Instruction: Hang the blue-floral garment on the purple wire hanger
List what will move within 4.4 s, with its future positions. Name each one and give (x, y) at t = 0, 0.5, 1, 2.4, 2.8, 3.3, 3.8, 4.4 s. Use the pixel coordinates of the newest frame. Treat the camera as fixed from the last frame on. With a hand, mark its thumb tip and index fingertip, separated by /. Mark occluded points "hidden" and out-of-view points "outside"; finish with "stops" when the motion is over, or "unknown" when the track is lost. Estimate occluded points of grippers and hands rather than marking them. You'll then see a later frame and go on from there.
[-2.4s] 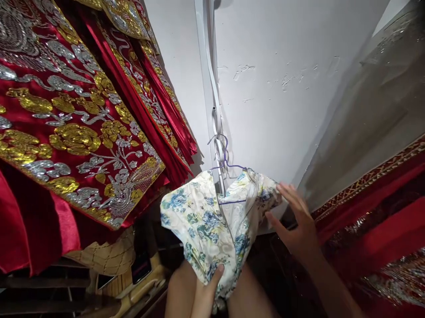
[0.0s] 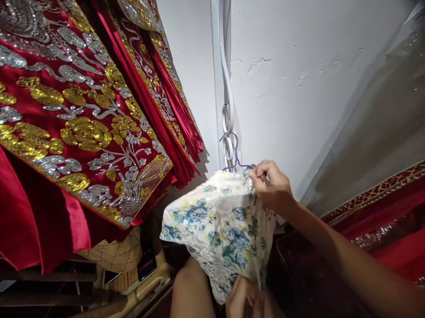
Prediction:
blue-floral white garment: (220, 230) (232, 222) (230, 230) (235, 218) (270, 243) (285, 305) (256, 267) (226, 235)
right hand: (253, 175)/(258, 179) (248, 191)/(252, 187) (246, 194)/(244, 193) (253, 252)/(267, 258) (296, 264)/(301, 274) unknown

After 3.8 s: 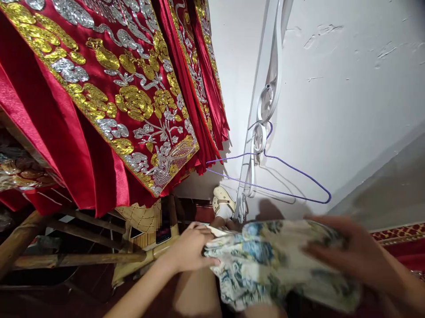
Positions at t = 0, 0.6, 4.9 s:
blue-floral white garment: (272, 262) (244, 224) (230, 216)
left hand: (222, 268)/(215, 254) (210, 208)/(211, 218) (246, 249)/(243, 238)
right hand: (300, 230)/(300, 221) (286, 194)/(292, 201) (260, 247)/(260, 266)

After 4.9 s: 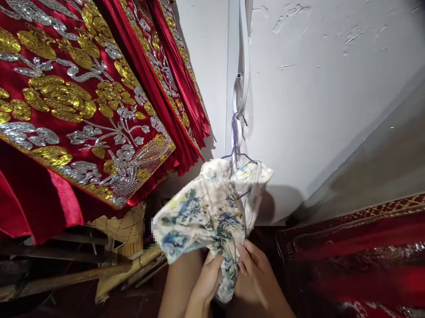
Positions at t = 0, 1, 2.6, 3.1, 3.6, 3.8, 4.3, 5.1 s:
blue-floral white garment: (212, 216) (219, 207) (239, 235) (250, 287) (238, 280) (223, 243) (229, 221) (240, 220)
purple wire hanger: (237, 163) (237, 163) (237, 163) (237, 163) (237, 163) (237, 163) (243, 171) (238, 166)
left hand: (228, 249)/(227, 237) (233, 250)/(235, 259) (205, 226)/(206, 230) (244, 255)/(250, 235) (200, 254)/(193, 252) (175, 219)/(180, 216) (182, 185)/(184, 183) (197, 168)/(196, 175)
right hand: (241, 246)/(243, 264) (238, 204)/(239, 223) (255, 265)/(265, 292) (243, 244)/(227, 258) (265, 309)/(252, 302) (253, 202)/(243, 193) (261, 201)/(269, 205) (287, 189)/(287, 167)

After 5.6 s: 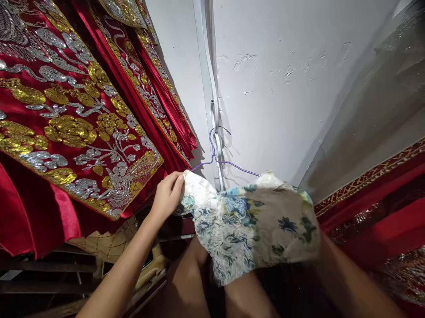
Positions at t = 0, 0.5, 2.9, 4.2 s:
blue-floral white garment: (239, 225) (224, 216) (201, 217) (208, 215)
left hand: (183, 176)/(187, 178) (178, 184)/(180, 184) (225, 250)/(222, 252) (225, 252)/(225, 262)

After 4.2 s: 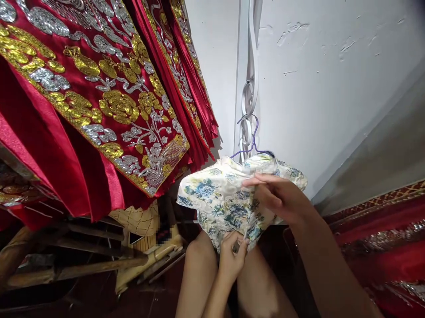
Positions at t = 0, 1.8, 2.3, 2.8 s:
blue-floral white garment: (232, 201) (269, 219) (253, 239) (263, 258)
left hand: (245, 239)/(245, 248) (243, 222)/(249, 228) (248, 224)/(256, 211) (219, 250)/(217, 244)
right hand: (256, 175)/(245, 185) (297, 228)/(287, 223) (242, 225)/(238, 226) (295, 260)/(289, 243)

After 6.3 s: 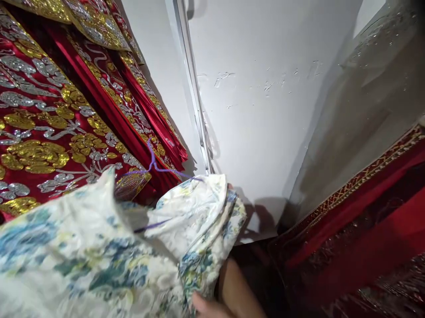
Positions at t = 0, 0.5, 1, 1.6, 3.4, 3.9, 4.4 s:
blue-floral white garment: hidden (206, 254) (186, 246) (187, 244) (215, 223) (230, 268) (227, 300)

